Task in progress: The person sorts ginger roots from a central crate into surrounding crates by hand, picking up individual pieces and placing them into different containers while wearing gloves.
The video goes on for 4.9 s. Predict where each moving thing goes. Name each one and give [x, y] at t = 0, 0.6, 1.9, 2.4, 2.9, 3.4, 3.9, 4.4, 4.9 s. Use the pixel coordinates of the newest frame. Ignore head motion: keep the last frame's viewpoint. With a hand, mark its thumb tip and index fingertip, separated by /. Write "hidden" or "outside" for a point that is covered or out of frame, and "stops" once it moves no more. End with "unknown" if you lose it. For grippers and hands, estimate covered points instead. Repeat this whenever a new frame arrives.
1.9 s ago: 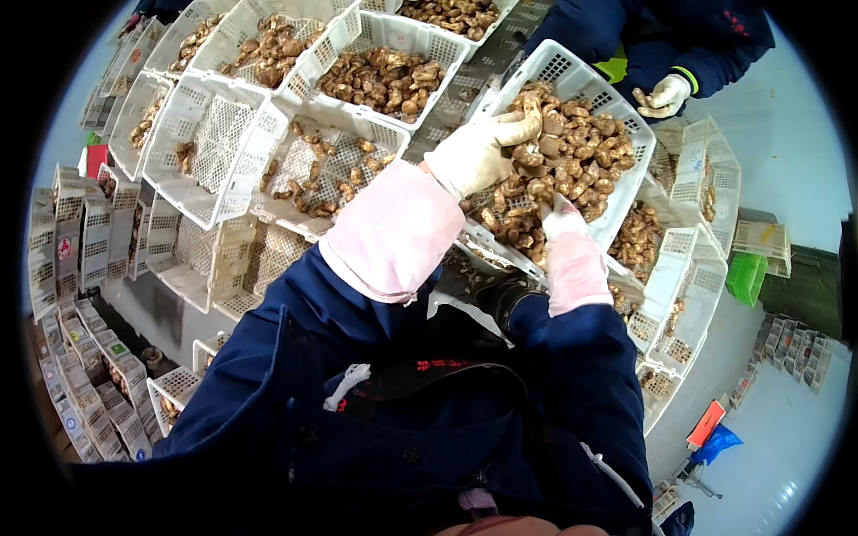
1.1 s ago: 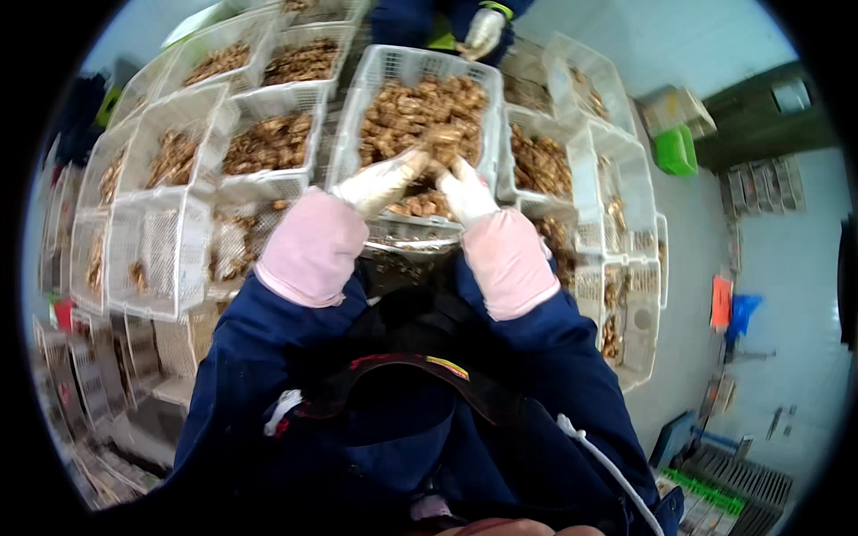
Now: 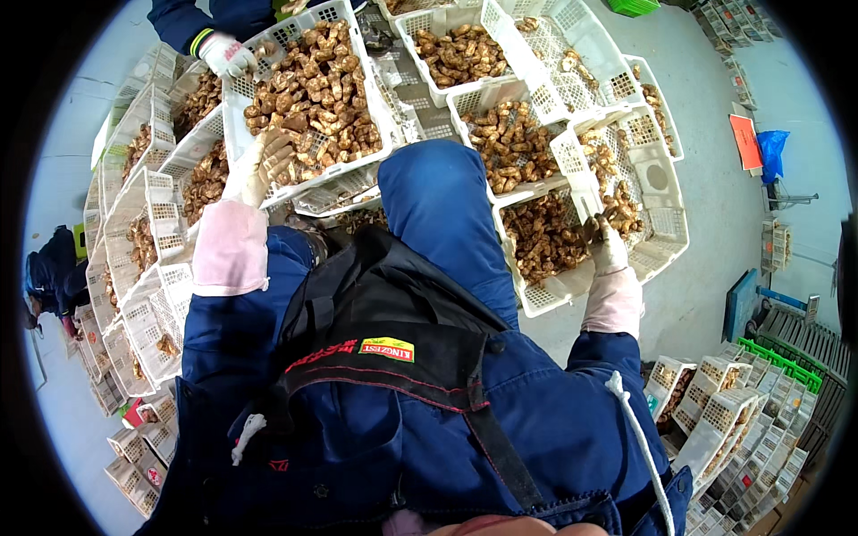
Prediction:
tan ginger piece: [597, 225] [598, 219] [623, 204] hidden hidden hidden hidden hidden hidden
right hand: [600, 219]/[594, 218] [585, 233]/[586, 224] [617, 212]/[628, 209] [633, 184]/[621, 180] [590, 209]/[577, 209] [543, 244]/[541, 239] [575, 220]/[568, 212] [624, 208]/[631, 204] [640, 202]/[634, 201]

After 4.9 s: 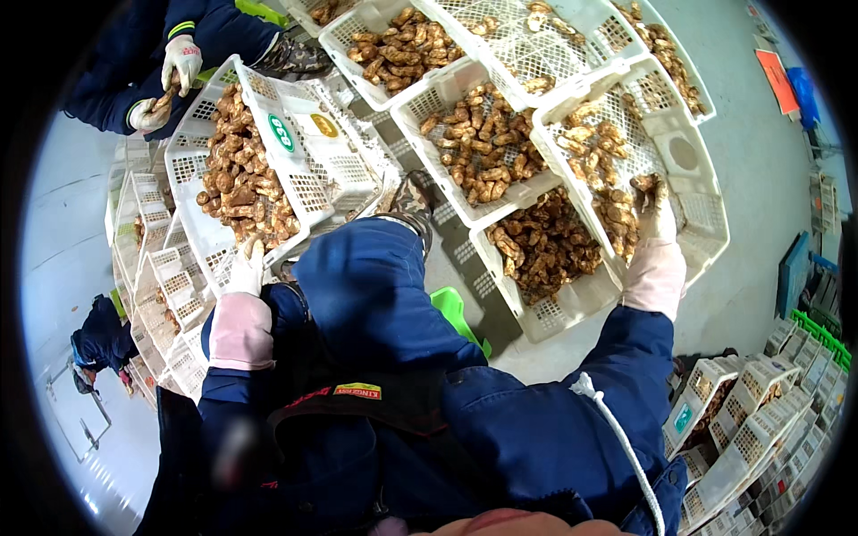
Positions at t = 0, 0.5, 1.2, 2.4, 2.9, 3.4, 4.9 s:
small brown ginger piece: [645, 184] [637, 192] [668, 224] [618, 188] [664, 212] hidden hidden
right hand: [659, 185]/[652, 182] [650, 197]/[635, 176] [655, 220]/[659, 216] [617, 205]/[614, 196] [659, 216]/[677, 208] [673, 213]/[673, 203] [658, 211]/[659, 210]

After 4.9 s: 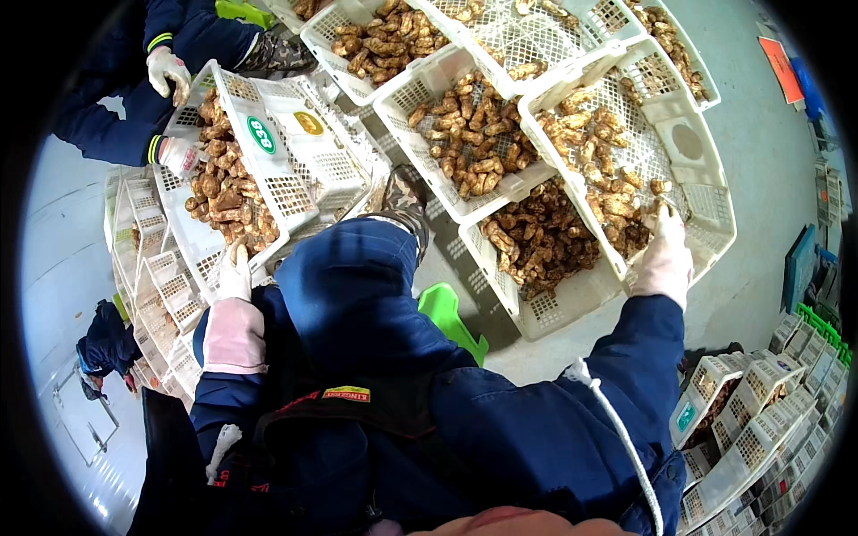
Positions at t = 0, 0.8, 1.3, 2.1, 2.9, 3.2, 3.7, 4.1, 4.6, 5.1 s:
pale cut ginger pieces: [657, 214] [636, 218] [535, 265] [557, 270] [531, 259] [550, 257] [556, 261] [578, 237] [516, 262] [507, 271]
right hand: [658, 201]/[660, 200] [668, 224]/[652, 195] [564, 259]/[545, 245] [569, 275]/[570, 246] [547, 272]/[551, 241] [547, 278]/[556, 235] [589, 264]/[575, 242] [606, 241]/[594, 221] [531, 258]/[525, 241] [521, 265]/[512, 245]

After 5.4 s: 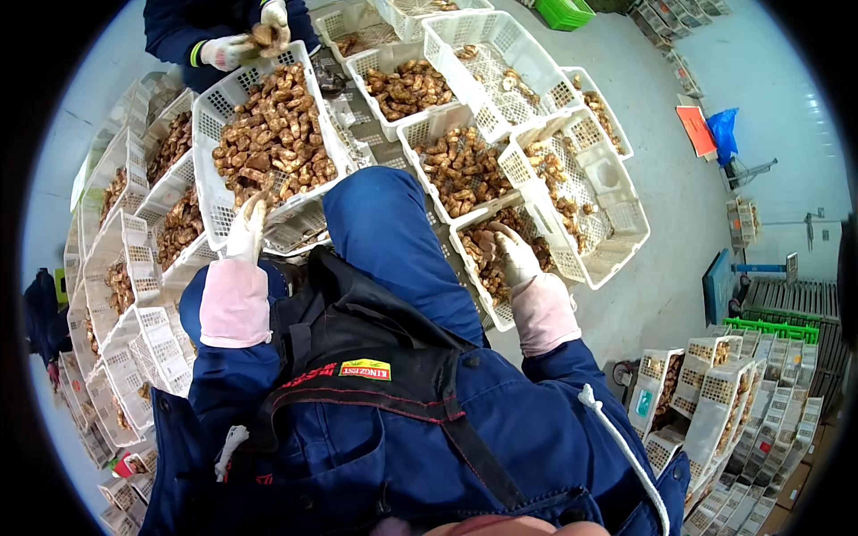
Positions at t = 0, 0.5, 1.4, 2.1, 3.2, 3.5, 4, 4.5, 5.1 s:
pale cut ginger pieces: [488, 243] [584, 211] hidden hidden hidden hidden hidden hidden hidden
long brown ginger piece: hidden hidden hidden hidden [232, 152] [209, 144] [202, 143] [212, 159] [205, 176]
left hand: [261, 201]/[265, 194] [254, 207]/[253, 200] [248, 183]/[252, 171] [164, 184]/[175, 169] [199, 163]/[208, 142] [195, 171]/[215, 148] [208, 157]/[226, 143] [203, 164]/[217, 161] [200, 185]/[213, 175]
right hand: [502, 231]/[495, 222] [572, 217]/[581, 215] [517, 198]/[522, 173] [289, 160]/[286, 144] [249, 160]/[240, 132] [237, 159]/[238, 156] [229, 154]/[235, 174] [231, 152]/[231, 186] [226, 167]/[224, 195]

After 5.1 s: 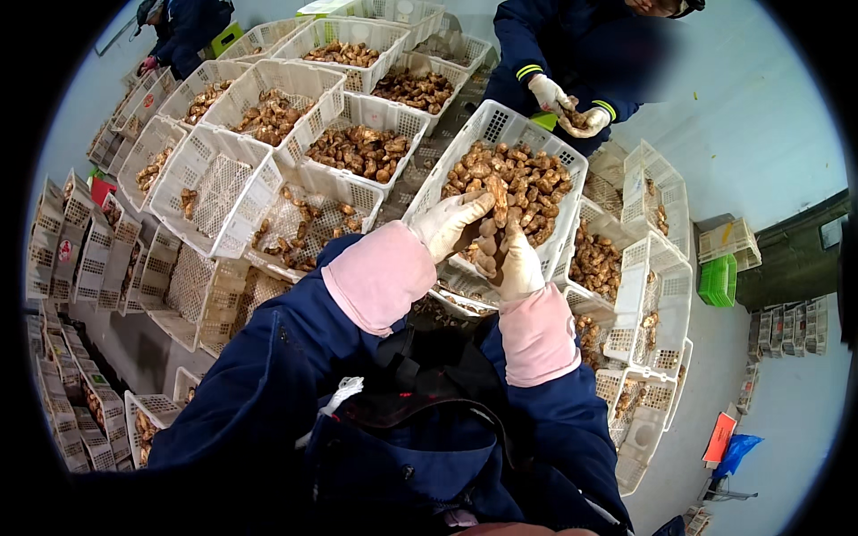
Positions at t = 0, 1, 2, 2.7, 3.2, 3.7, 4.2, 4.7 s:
long brown ginger piece: [497, 198] [480, 161] hidden hidden hidden hidden hidden hidden
knobby brown ginger piece: hidden hidden [537, 193] [552, 202] [621, 314] [537, 434] hidden hidden
round-headed brown ginger piece: hidden hidden hidden hidden hidden hidden [565, 412] [614, 305]
left hand: [491, 200]/[502, 206] [486, 165]/[492, 161] [528, 209]/[532, 223] [527, 235]/[524, 239] [509, 209]/[513, 219] [496, 206]/[498, 212] [510, 212]/[511, 215] [500, 182]/[509, 181]
right hand: [517, 216]/[490, 227] [479, 222]/[482, 214] [540, 215]/[530, 210] [541, 215]/[544, 209] [612, 324]/[613, 314] [532, 439]/[539, 437] [556, 430]/[570, 420] [611, 302]/[613, 288]

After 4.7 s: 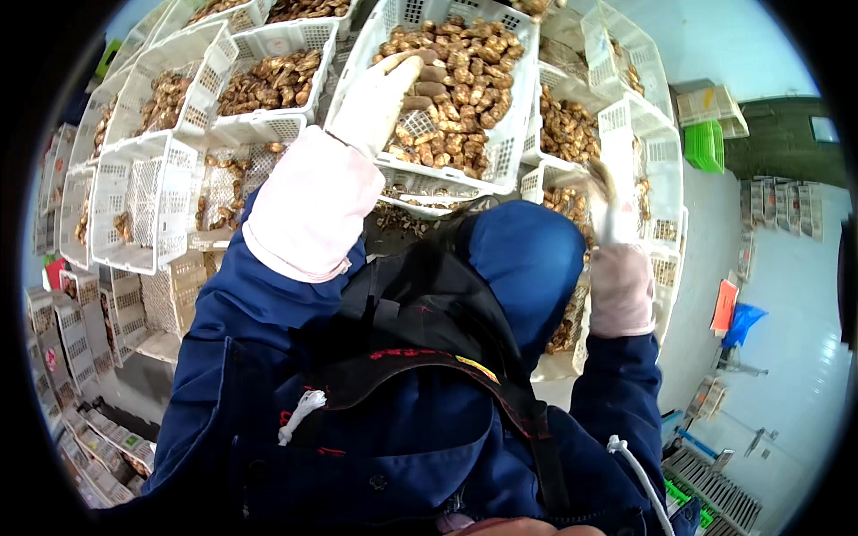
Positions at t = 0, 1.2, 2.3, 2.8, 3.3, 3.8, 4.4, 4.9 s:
thick brown ginger piece: hidden [482, 94] [485, 95] [455, 102] [463, 95] [573, 292] hidden hidden
left hand: [417, 61]/[431, 57] [466, 106]/[460, 100] [469, 101]/[483, 125] [452, 87]/[453, 67] [449, 75]/[457, 65] [422, 75]/[436, 69] [383, 46]/[398, 39] [394, 32]/[408, 26]
right hand: [597, 178]/[595, 160] [504, 94]/[490, 85] [489, 97]/[474, 88] [449, 118]/[469, 94] [462, 112]/[478, 102] [561, 298]/[578, 298] [510, 136]/[511, 110] [487, 108]/[502, 100]

